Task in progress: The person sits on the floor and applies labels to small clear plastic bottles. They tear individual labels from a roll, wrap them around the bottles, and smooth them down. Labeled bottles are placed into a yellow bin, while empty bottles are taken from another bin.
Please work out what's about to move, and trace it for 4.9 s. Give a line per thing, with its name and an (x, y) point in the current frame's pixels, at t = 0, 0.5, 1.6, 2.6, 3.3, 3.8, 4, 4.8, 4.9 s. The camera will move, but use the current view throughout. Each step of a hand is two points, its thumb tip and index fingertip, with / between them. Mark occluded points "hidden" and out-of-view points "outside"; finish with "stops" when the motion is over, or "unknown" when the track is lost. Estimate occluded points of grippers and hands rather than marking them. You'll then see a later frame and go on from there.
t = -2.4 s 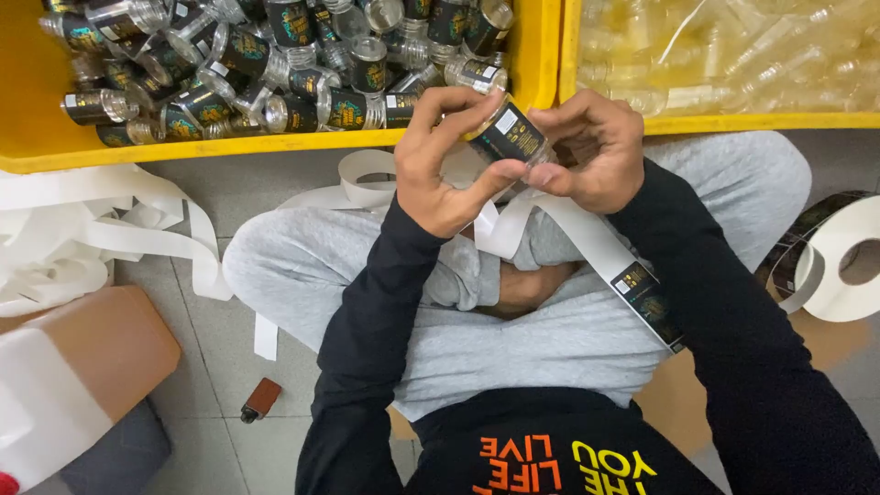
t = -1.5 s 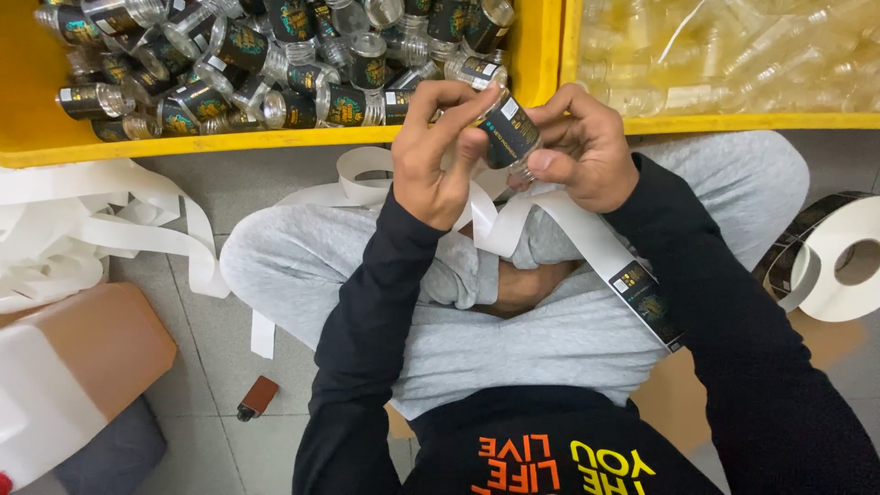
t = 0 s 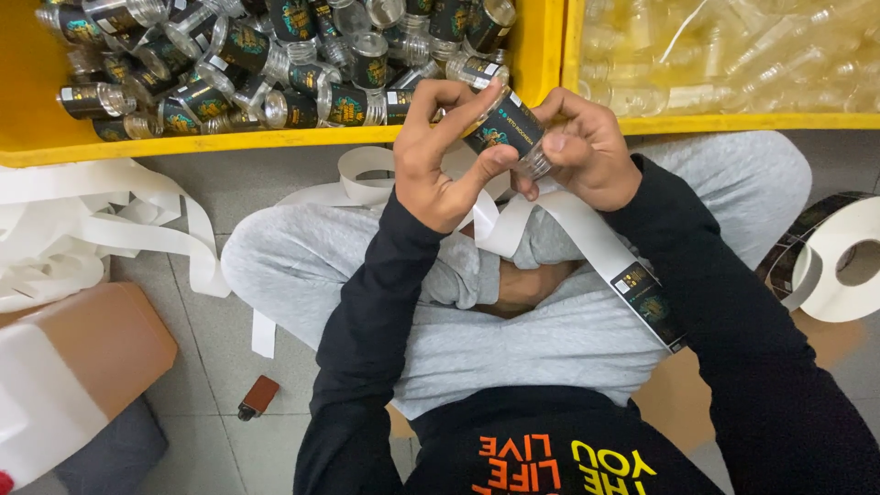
left hand: (516, 154)/(501, 88) (495, 132)/(500, 91) (526, 157)/(496, 79) (488, 122)/(486, 84) (485, 115)/(483, 86) (523, 148)/(499, 92) (492, 128)/(494, 95) (538, 165)/(511, 95) (531, 159)/(513, 94)
right hand: (548, 145)/(537, 129) (557, 136)/(539, 134) (553, 119)/(528, 128) (546, 108)/(503, 128) (523, 160)/(535, 144) (536, 171)/(532, 159) (537, 172)/(537, 184) (540, 170)/(536, 200) (544, 172)/(532, 198)

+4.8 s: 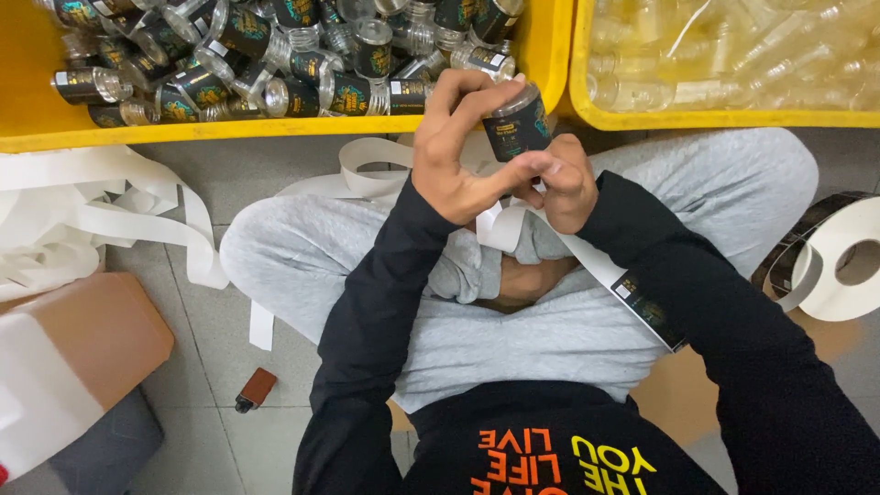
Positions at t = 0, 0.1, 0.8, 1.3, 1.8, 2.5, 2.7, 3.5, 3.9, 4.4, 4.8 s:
clear plastic bottle with black label: (518, 127) (518, 125) (523, 123) (525, 120) (526, 117) (520, 118) (522, 116) (528, 99) (536, 111) (555, 118) (547, 123)
left hand: (544, 160)/(517, 88) (537, 153)/(520, 86) (518, 128)/(515, 82) (529, 148)/(517, 81) (535, 155)/(515, 81) (515, 135)/(509, 90) (508, 130)/(510, 91) (511, 133)/(468, 133) (521, 152)/(483, 161) (518, 146)/(515, 159) (529, 167)/(516, 124)
right hand: (544, 165)/(539, 195) (549, 166)/(535, 193) (555, 152)/(530, 182) (564, 141)/(542, 177) (568, 133)/(542, 174) (556, 148)/(519, 161) (558, 147)/(515, 151) (555, 130)/(549, 76) (553, 149)/(545, 68) (560, 155)/(549, 74) (554, 161)/(543, 89)

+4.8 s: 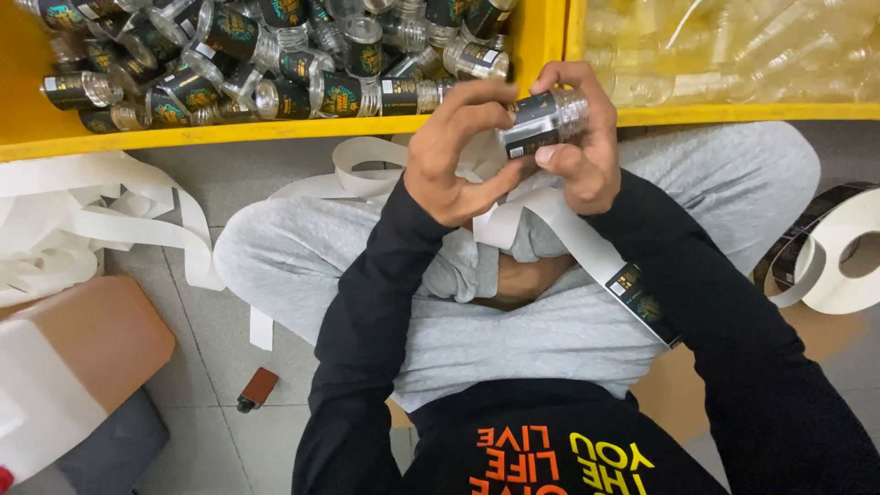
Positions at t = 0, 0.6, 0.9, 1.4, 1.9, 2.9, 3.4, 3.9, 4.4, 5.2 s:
clear plastic bottle with black label: (542, 121) (540, 120) (540, 118) (539, 118) (505, 109) (87, 98) stops
white label backing strip: (580, 235) (580, 235) (580, 235) (580, 235) (580, 235) (580, 235) (583, 224) (536, 163) (473, 97) (465, 98)
roll of black labels: (843, 250) (843, 250) (843, 250) (843, 250) (843, 250) (843, 250) (843, 250) outside outside (873, 258)
black printed label: (642, 304) (642, 304) (642, 304) (642, 304) (642, 304) (642, 304) (637, 295) (601, 235) (550, 177) (548, 174)
left hand: (524, 166)/(510, 122) (516, 162)/(508, 130) (517, 160)/(509, 128) (516, 163)/(508, 132) (497, 153)/(458, 92) (501, 217)/(504, 174) (541, 194)/(550, 186) (487, 139)/(487, 117) (403, 69)/(408, 57) (399, 69)/(384, 53)
right hand: (550, 159)/(538, 86) (547, 157)/(536, 88) (551, 157)/(538, 85) (551, 154)/(534, 87) (596, 148)/(550, 48) (541, 125)/(531, 129) (580, 111)/(567, 99) (620, 214)/(610, 171) (592, 185)/(588, 168) (580, 187)/(581, 134)

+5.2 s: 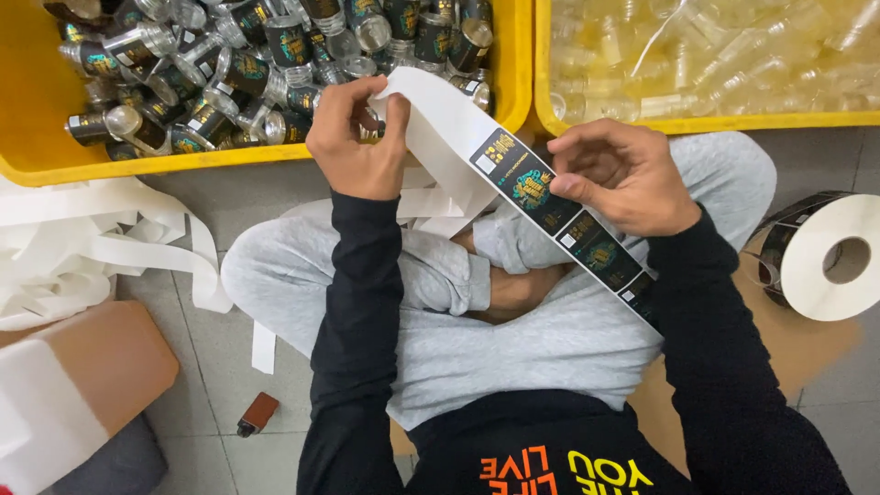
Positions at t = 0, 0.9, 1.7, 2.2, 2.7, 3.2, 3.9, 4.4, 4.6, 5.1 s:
white label backing strip: (451, 117) (468, 127) (508, 147) (507, 144) (514, 149) (555, 151) (558, 206) (554, 181) (547, 185) (547, 185)
black printed label: (527, 183) (508, 159) (519, 183) (515, 184) (536, 183) (670, 136) outside (568, 38) (529, 64) (515, 103)
left hand: (397, 97)/(384, 84) (470, 146)/(466, 119) (513, 167)/(520, 153) (510, 161)/(510, 148) (502, 153)/(499, 139) (494, 165)/(495, 144) (512, 225)/(498, 207) (499, 168)/(486, 147) (536, 142)/(507, 101) (524, 135)/(503, 107)
right hand: (555, 194)/(553, 148) (529, 168)/(527, 125) (510, 173)/(524, 141) (515, 171)/(532, 150) (544, 159)/(553, 151) (725, 109)/(770, 83) outside (607, 49)/(611, 28) (552, 93)/(552, 72) (539, 138)/(534, 114)

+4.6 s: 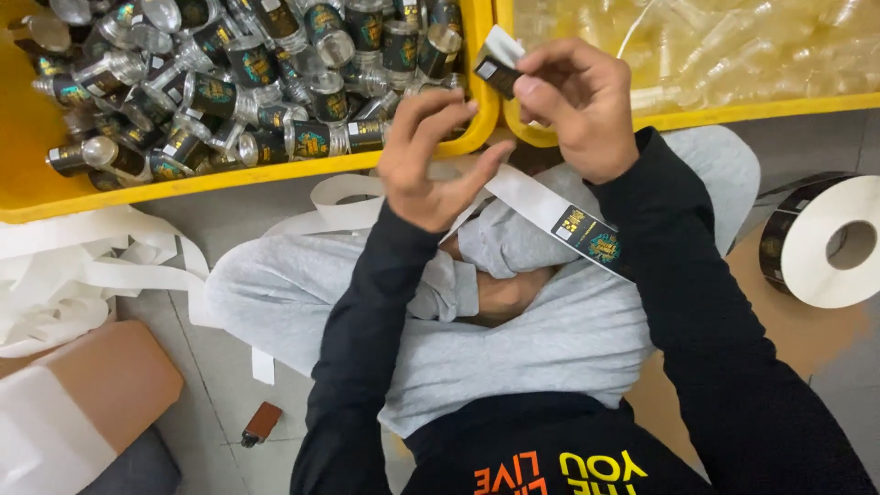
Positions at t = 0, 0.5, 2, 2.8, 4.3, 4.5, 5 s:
black printed label: (499, 63) (486, 105) (354, 100) (382, 122) (430, 163) (430, 169) (442, 160)
clear plastic bottle: hidden hidden hidden (562, 27) (489, 81) (497, 82) (524, 78)
left hand: (508, 146)/(471, 107) (497, 139)/(468, 113) (358, 118)/(323, 82) (383, 148)/(348, 96) (436, 188)/(410, 138) (439, 197)/(416, 144) (456, 190)/(439, 141)
right hand: (523, 93)/(522, 71) (513, 141)/(505, 117) (542, 98)/(549, 75) (602, 7)/outside (503, 138)/(535, 105) (497, 145)/(534, 108) (489, 134)/(543, 40)

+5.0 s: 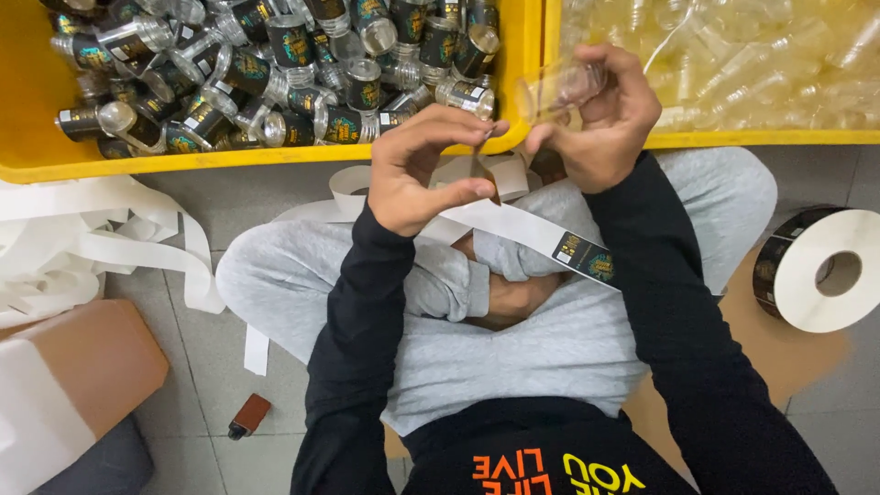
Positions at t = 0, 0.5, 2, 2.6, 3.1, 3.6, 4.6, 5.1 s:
black printed label: (481, 162) (477, 149) (484, 162) (480, 142) (480, 151) (486, 148) (484, 147) (495, 146)
clear plastic bottle: (561, 91) (535, 88) (520, 120) (531, 121) (536, 146) (536, 139) (536, 143) (538, 146)
left hand: (491, 193)/(481, 143) (486, 185)/(477, 137) (487, 189)/(481, 140) (497, 191)/(481, 142) (493, 204)/(481, 152) (502, 177)/(496, 150) (501, 176)/(497, 142) (514, 176)/(511, 152)
right hand: (520, 142)/(584, 56) (561, 113)/(570, 59) (530, 182)/(539, 68) (544, 173)/(543, 59) (538, 210)/(544, 98) (533, 199)/(541, 97) stops

